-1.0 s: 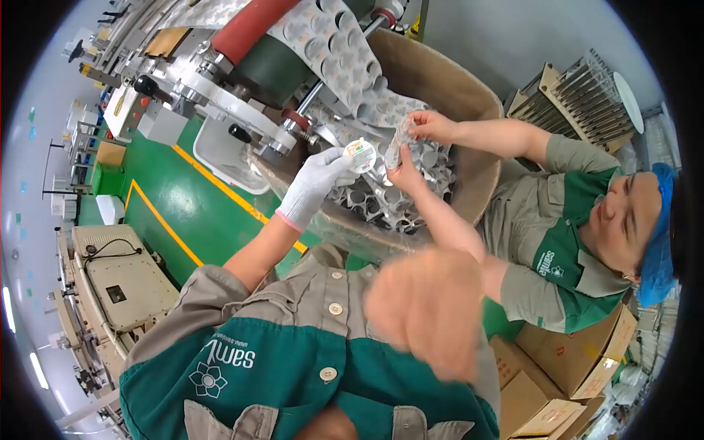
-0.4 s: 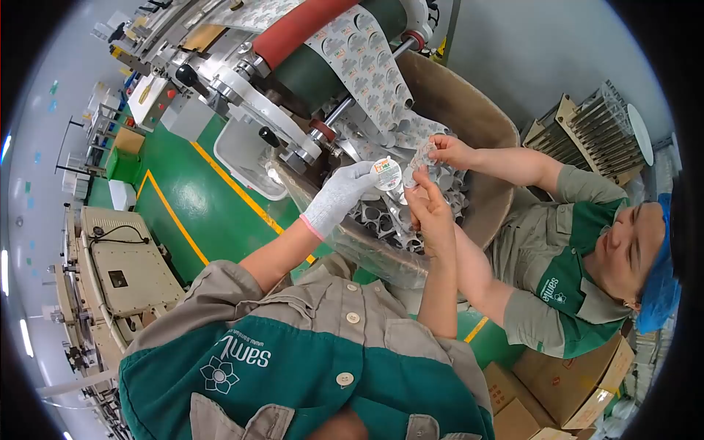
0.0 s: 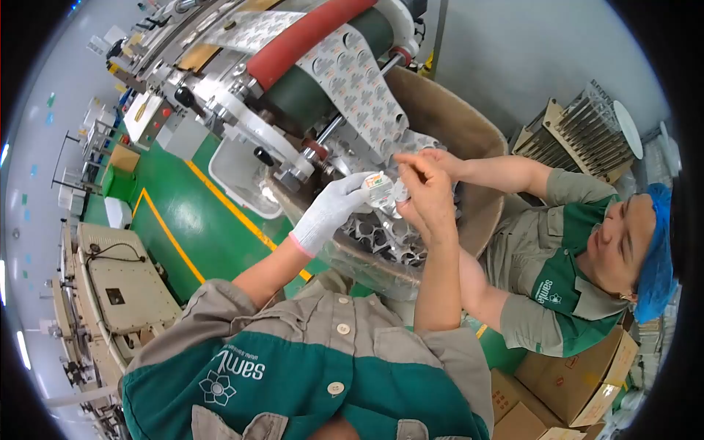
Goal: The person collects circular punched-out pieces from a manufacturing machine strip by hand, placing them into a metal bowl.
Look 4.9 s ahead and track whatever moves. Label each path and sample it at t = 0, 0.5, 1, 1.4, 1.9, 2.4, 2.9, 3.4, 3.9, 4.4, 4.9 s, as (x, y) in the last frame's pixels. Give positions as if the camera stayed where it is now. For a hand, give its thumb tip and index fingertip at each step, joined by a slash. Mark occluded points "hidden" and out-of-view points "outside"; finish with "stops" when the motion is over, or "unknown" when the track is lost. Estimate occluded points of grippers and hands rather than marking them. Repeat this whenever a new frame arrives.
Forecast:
round printed foil lid: (377, 188) (391, 212) (385, 209) (387, 212) (393, 216) (393, 203) (373, 202) (366, 198) (367, 210) (372, 204) (370, 204)
left hand: (371, 191)/(379, 179) (386, 202)/(392, 201) (381, 200)/(388, 200) (384, 204)/(391, 204) (389, 207)/(395, 206) (384, 211)/(390, 201) (363, 200)/(373, 184) (357, 195)/(366, 181) (363, 199)/(371, 193) (366, 198)/(375, 186) (364, 199)/(374, 186)
right hand: (400, 170)/(397, 161) (400, 191)/(393, 192) (402, 191)/(396, 195) (404, 195)/(398, 197) (408, 195)/(402, 197) (356, 244)/(330, 200) (405, 232)/(403, 218) (398, 304)/(362, 270) (421, 207)/(423, 201) (426, 205)/(427, 201) (420, 171)/(416, 173)

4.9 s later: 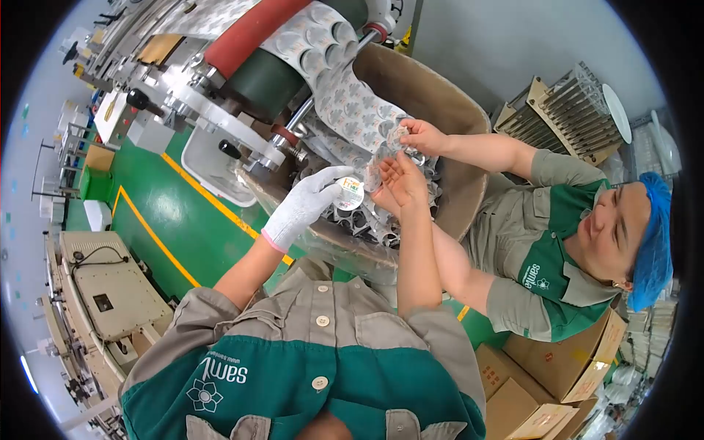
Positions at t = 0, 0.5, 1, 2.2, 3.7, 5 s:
round printed foil lid: (348, 194) (348, 189) (399, 166) (377, 182) hidden hidden
left hand: (341, 188)/(351, 173) (338, 184)/(344, 166) (338, 184)/(342, 167) (330, 196)/(338, 184) (348, 194)/(354, 196) (173, 361)/(180, 347)
right hand: (400, 153)/(396, 154) (369, 186)/(367, 180) (407, 176)/(421, 164) (389, 189)/(394, 179) (345, 220)/(345, 208) (252, 413)/(250, 406)

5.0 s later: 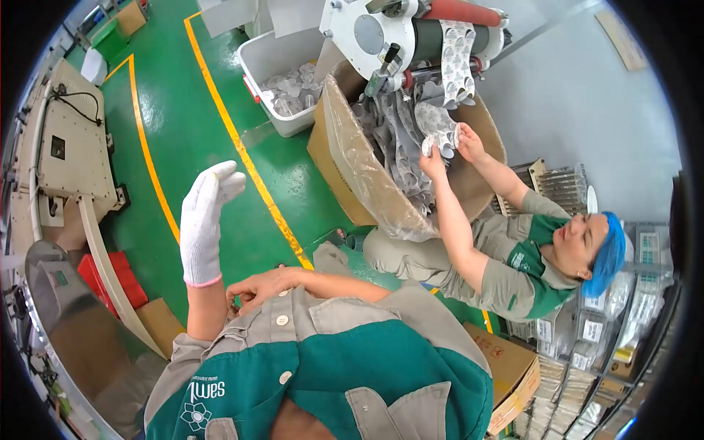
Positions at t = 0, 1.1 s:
left hand: (210, 175)/(230, 166) (255, 313)/(241, 271)
right hand: (241, 316)/(233, 309) (325, 379)/(319, 380)

